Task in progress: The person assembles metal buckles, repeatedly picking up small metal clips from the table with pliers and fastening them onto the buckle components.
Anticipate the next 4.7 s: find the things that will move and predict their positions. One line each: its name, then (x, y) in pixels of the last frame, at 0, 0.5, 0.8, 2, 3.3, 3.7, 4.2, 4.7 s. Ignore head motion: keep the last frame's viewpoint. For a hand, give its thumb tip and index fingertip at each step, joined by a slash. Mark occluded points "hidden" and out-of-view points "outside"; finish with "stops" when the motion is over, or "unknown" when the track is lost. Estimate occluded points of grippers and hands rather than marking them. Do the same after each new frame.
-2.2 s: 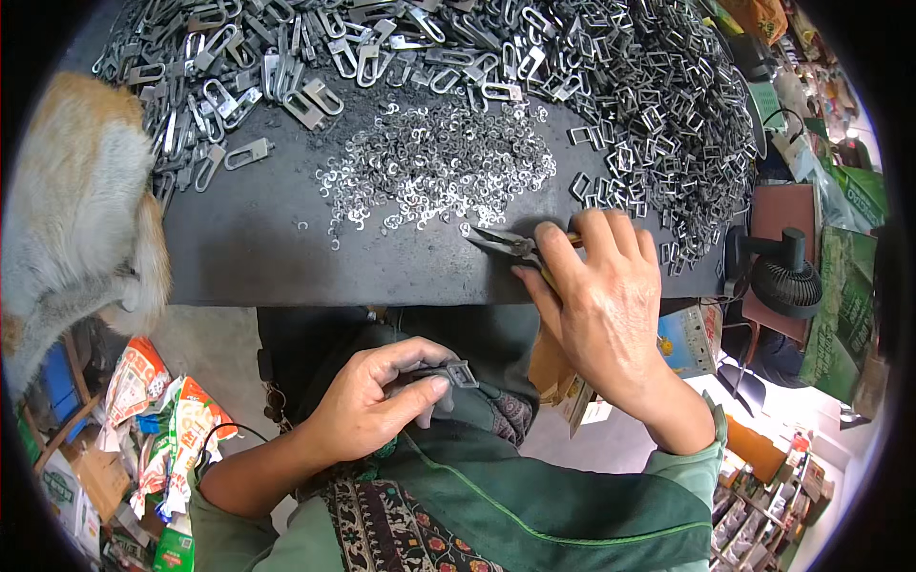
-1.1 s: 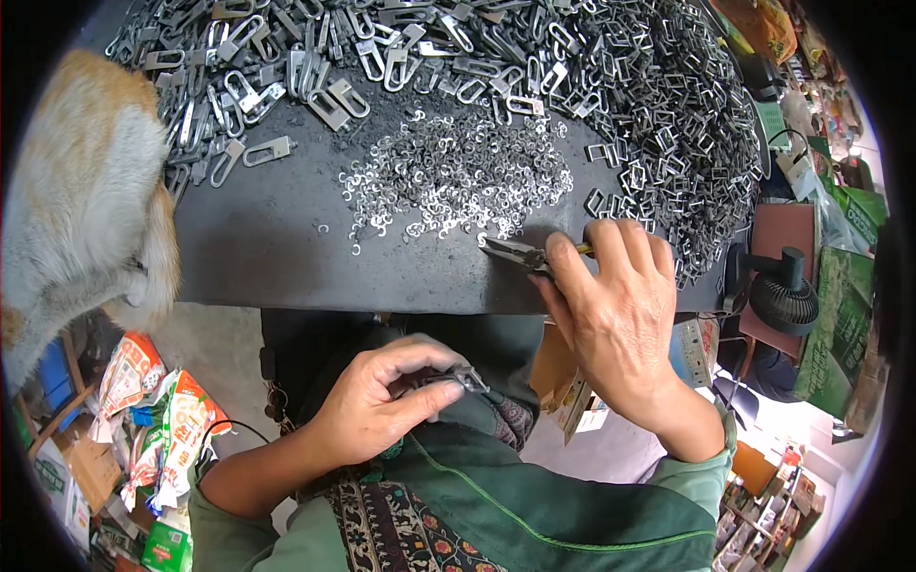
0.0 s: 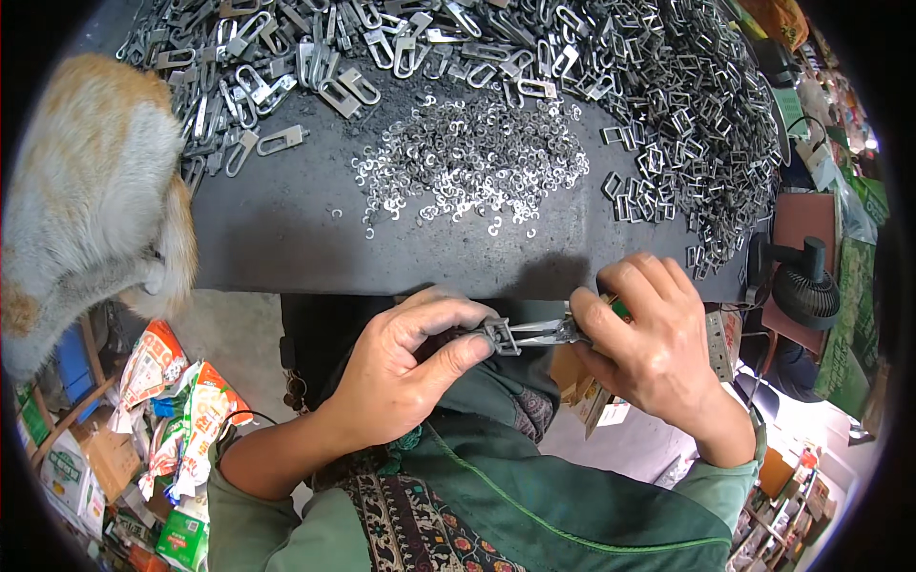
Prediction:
yellow-handled needle-nose pliers: (567, 330) (534, 350) (539, 324) (579, 332) (558, 224) (540, 213) (557, 289) (560, 316)
metal buckle with slotted plate: (497, 336) (462, 346) hidden hidden hidden hidden hidden hidden
bunch of slotted metal plates: (349, 93) (349, 93) (369, 132) (473, 339) (444, 351) (450, 349) (450, 317) (472, 330)
rectangular metal buckle frame: hidden hidden hidden (530, 347) (466, 336) (475, 344) (473, 310) (494, 335)
left hand: (483, 343)/(490, 332) (343, 233)/(338, 196) (327, 104)/(356, 70) (471, 339)/(487, 290) (437, 349)/(461, 343) (459, 362)/(469, 342) (455, 331)/(461, 316) (478, 349)/(485, 331)
right hand: (581, 339)/(585, 306) (547, 366)/(552, 341) (551, 338)/(560, 306) (535, 358)/(544, 345) (576, 240)/(582, 201) (573, 209)/(561, 186) (571, 297)/(576, 253) (570, 323)/(574, 283)

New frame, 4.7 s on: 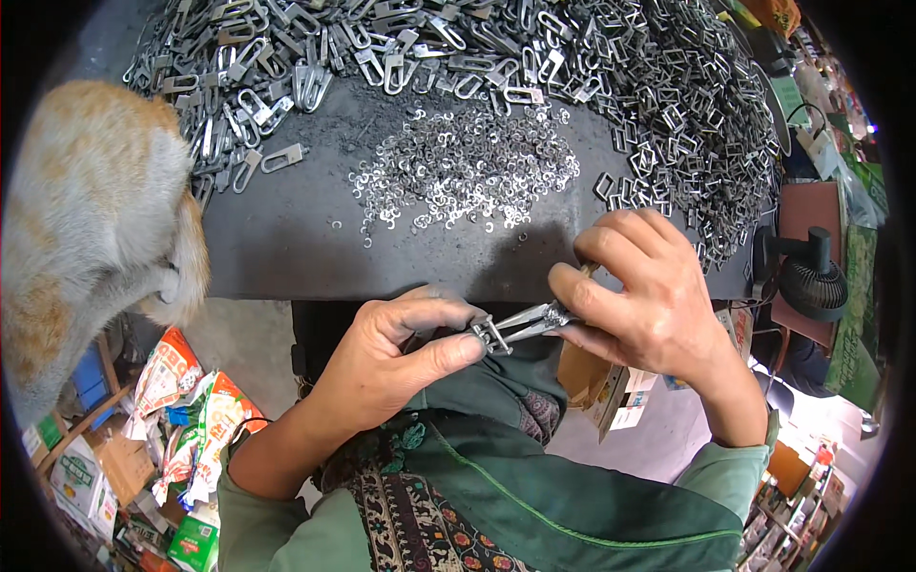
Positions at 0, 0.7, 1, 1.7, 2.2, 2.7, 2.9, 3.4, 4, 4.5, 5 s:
yellow-handled needle-nose pliers: (554, 316) (623, 221) (604, 181) (566, 319) (549, 326) (547, 240) (545, 240) (537, 316) (528, 362) (647, 221) (624, 135)
bunch of slotted metal plates: (469, 332) (412, 318) (413, 324) (484, 333) (497, 348) (449, 354) (452, 350) (453, 333) (449, 362) hidden hidden
rectangular metal buckle frame: (491, 336) (444, 303) hidden hidden hidden hidden hidden hidden hidden hidden hidden
rectangular metal buckle frame: hidden hidden hidden hidden (519, 343) (470, 348) (473, 352) (472, 338) (476, 360) hidden hidden
left hand: (475, 349)/(483, 332) (417, 332)/(426, 301) (411, 334)/(417, 294) (484, 330)/(497, 330) (490, 362)/(494, 343) (456, 357)/(471, 344) (456, 356)/(465, 340) (450, 348)/(461, 336) (402, 251)/(381, 199) (306, 98)/(302, 72) (301, 126)/(292, 91)
right hand: (566, 323)/(566, 283) (620, 237)/(635, 222) (606, 194)/(629, 202) (540, 332)/(550, 313) (517, 356)/(525, 353) (557, 268)/(571, 234) (558, 267)/(571, 233) (555, 331)/(557, 287) (531, 375)/(541, 340) (634, 224)/(649, 213) (626, 151)/(646, 159)

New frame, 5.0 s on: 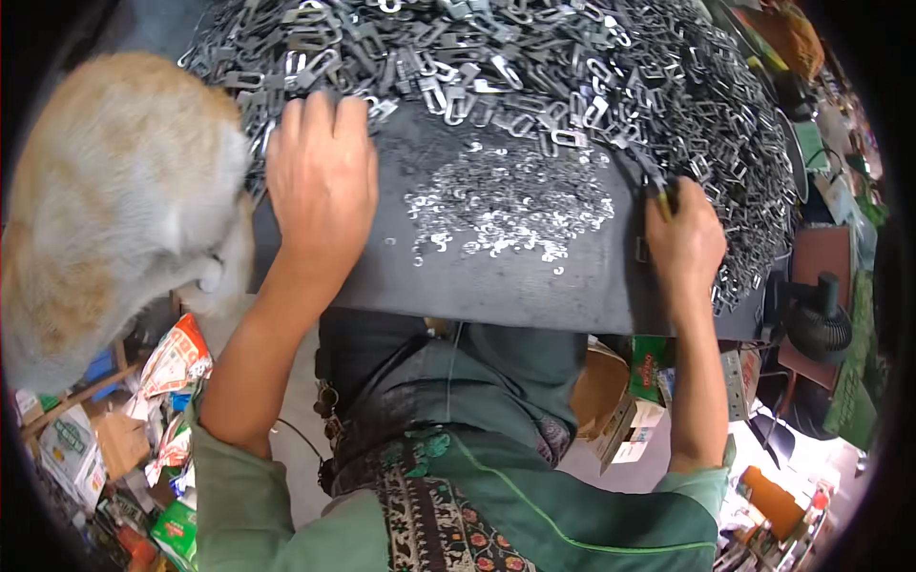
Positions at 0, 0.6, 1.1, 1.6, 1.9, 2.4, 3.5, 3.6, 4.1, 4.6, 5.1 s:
yellow-handled needle-nose pliers: (654, 179) (590, 316) (570, 346) (589, 272) (580, 261) (581, 301) (651, 290) (658, 251) (613, 316) (586, 371) (624, 354)
bunch of slotted metal plates: hidden (476, 344) (519, 361) (496, 366) (492, 372) (484, 337) (449, 348) (434, 335) (524, 351) (524, 389) (538, 378)
rectangular metal buckle frame: hidden (556, 317) (538, 354) (523, 359) (522, 363) (504, 343) (480, 342) hidden hidden hidden hidden
rectangular metal buckle frame: hidden hidden hidden hidden hidden hidden hidden hidden hidden (562, 353) (580, 361)
left hand: (360, 143)/(356, 108) (480, 360)/(492, 343) (512, 379)/(518, 364) (490, 363)/(508, 333) (497, 377)/(509, 361) (490, 353)/(495, 340) (448, 363)/(462, 339) (429, 343)/(437, 304) (514, 353)/(530, 347) (526, 385)/(547, 386) (535, 374)/(545, 383)
right hand: (654, 194)/(673, 202) (556, 335)/(567, 321) (540, 366)/(552, 364) (595, 298)/(612, 263) (593, 287)/(603, 251) (597, 320)/(603, 284) (641, 295)/(655, 278) (647, 264)/(665, 261) (593, 322)/(603, 303) (573, 368)/(576, 350) (576, 367)/(587, 355)

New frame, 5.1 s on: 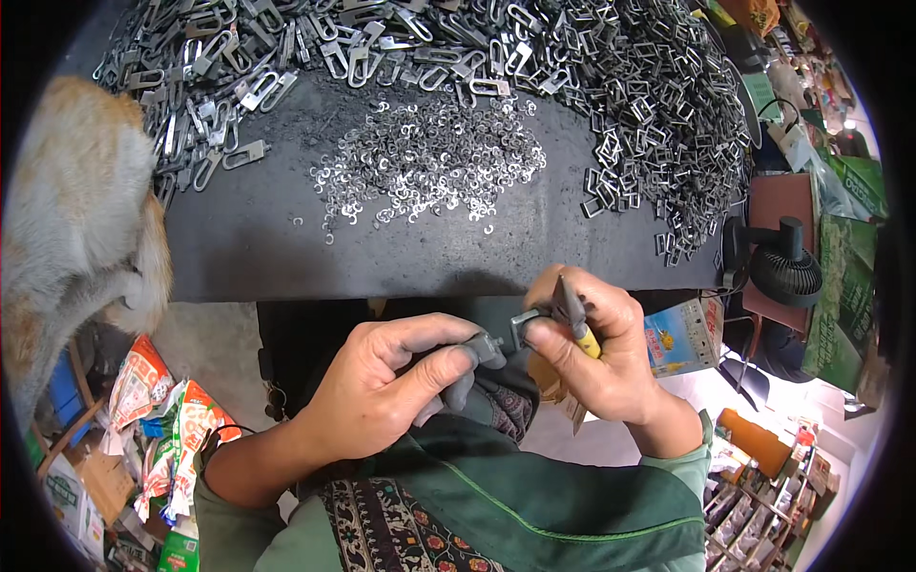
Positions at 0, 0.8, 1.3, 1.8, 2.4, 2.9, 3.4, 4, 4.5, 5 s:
yellow-handled needle-nose pliers: (574, 316) (554, 272) (538, 247) (540, 295) (520, 331) (474, 318) (617, 193) (588, 244) (594, 271) (531, 317)
bunch of slotted metal plates: (478, 353) (441, 356) (442, 366) (437, 330) (438, 341) hidden hidden hidden hidden hidden
bunch of slotted metal plates: hidden hidden hidden hidden hidden hidden hidden hidden (265, 193) (443, 342)
rectangular metal buckle frame: (524, 329) (467, 347) (462, 368) (455, 334) (453, 345) hidden hidden hidden hidden hidden
left hand: (473, 350)/(488, 358) (433, 367)/(456, 347) (440, 379)/(452, 360) (438, 343)/(448, 333) (434, 349)/(445, 339) (367, 56)/(313, 58) (332, 69)/(326, 32) (351, 82)/(319, 73) (265, 166)/(287, 164) (449, 343)/(455, 344)
right hand: (520, 337)/(530, 321) (542, 300)/(563, 264) (548, 274)/(558, 234) (557, 301)/(564, 262) (534, 342)/(541, 304) (489, 337)/(502, 309) (614, 209)/(629, 198) (589, 253)/(597, 236) (587, 283)/(592, 263) (481, 332)/(491, 322)

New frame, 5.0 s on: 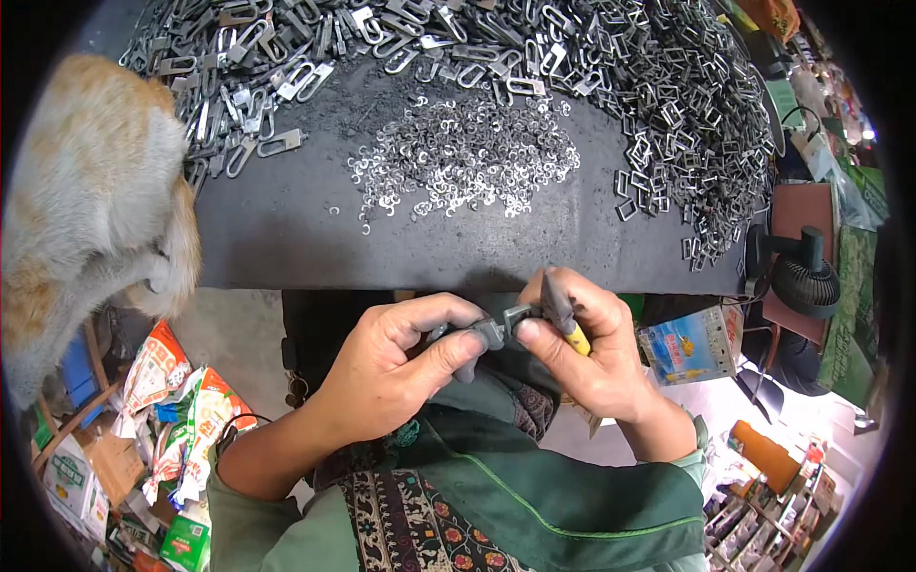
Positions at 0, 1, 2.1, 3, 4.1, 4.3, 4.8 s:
yellow-handled needle-nose pliers: (563, 315) (558, 255) (583, 235) (567, 324) (613, 185) (598, 194) (582, 329)
bunch of slotted metal plates: (475, 336) (470, 326) (481, 357) (486, 330) (440, 336) (472, 347) (504, 341)
rectangular metal buckle frame: (517, 322) (499, 319) (501, 364) (504, 332) hidden hidden hidden
left hand: (481, 337)/(486, 339) (479, 331)/(495, 321) (480, 368)/(490, 357) (486, 338)/(495, 324) (447, 341)/(450, 333) (472, 349)/(481, 347) (496, 338)/(510, 333)
right hand: (514, 328)/(524, 319) (580, 274)/(583, 243) (604, 260)/(608, 229) (583, 337)/(587, 301) (614, 201)/(632, 196) (607, 206)/(624, 203) (537, 345)/(550, 327)

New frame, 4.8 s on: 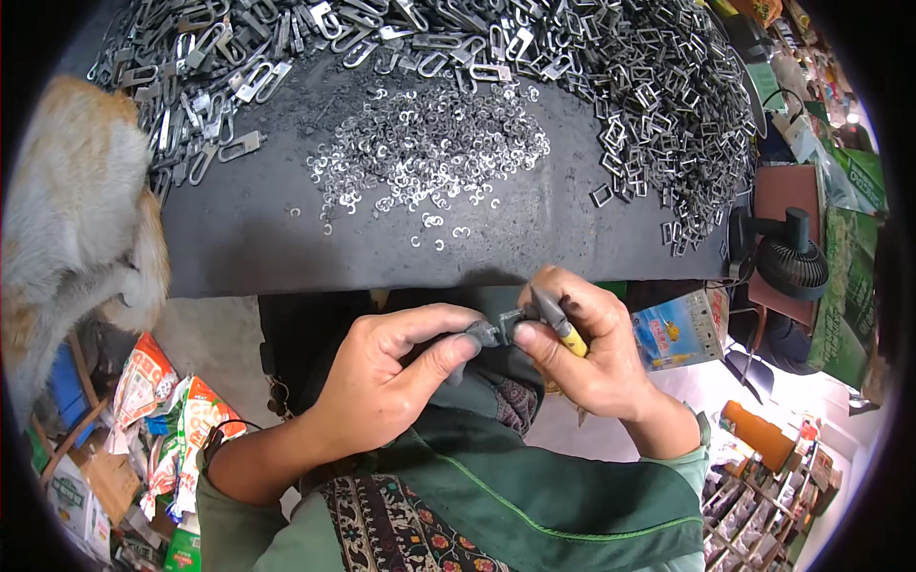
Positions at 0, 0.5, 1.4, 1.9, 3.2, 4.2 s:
yellow-handled needle-nose pliers: (558, 322) (508, 350) (491, 241) (505, 266) (514, 321) (615, 209)
bunch of slotted metal plates: (477, 337) (454, 362) (421, 357) (404, 324) (427, 330) hidden
rectangular metal buckle frame: (511, 326) (475, 357) (443, 357) (421, 327) (443, 334) hidden
left hand: (467, 336)/(483, 329) (452, 376)/(458, 366) (420, 368)/(432, 351) (408, 344)/(417, 325) (428, 350)/(432, 332) (279, 57)/(270, 19)
right hand: (511, 340)/(525, 321) (476, 360)/(490, 354) (505, 270)/(517, 224) (528, 278)/(538, 227) (534, 327)/(535, 290) (608, 217)/(621, 201)

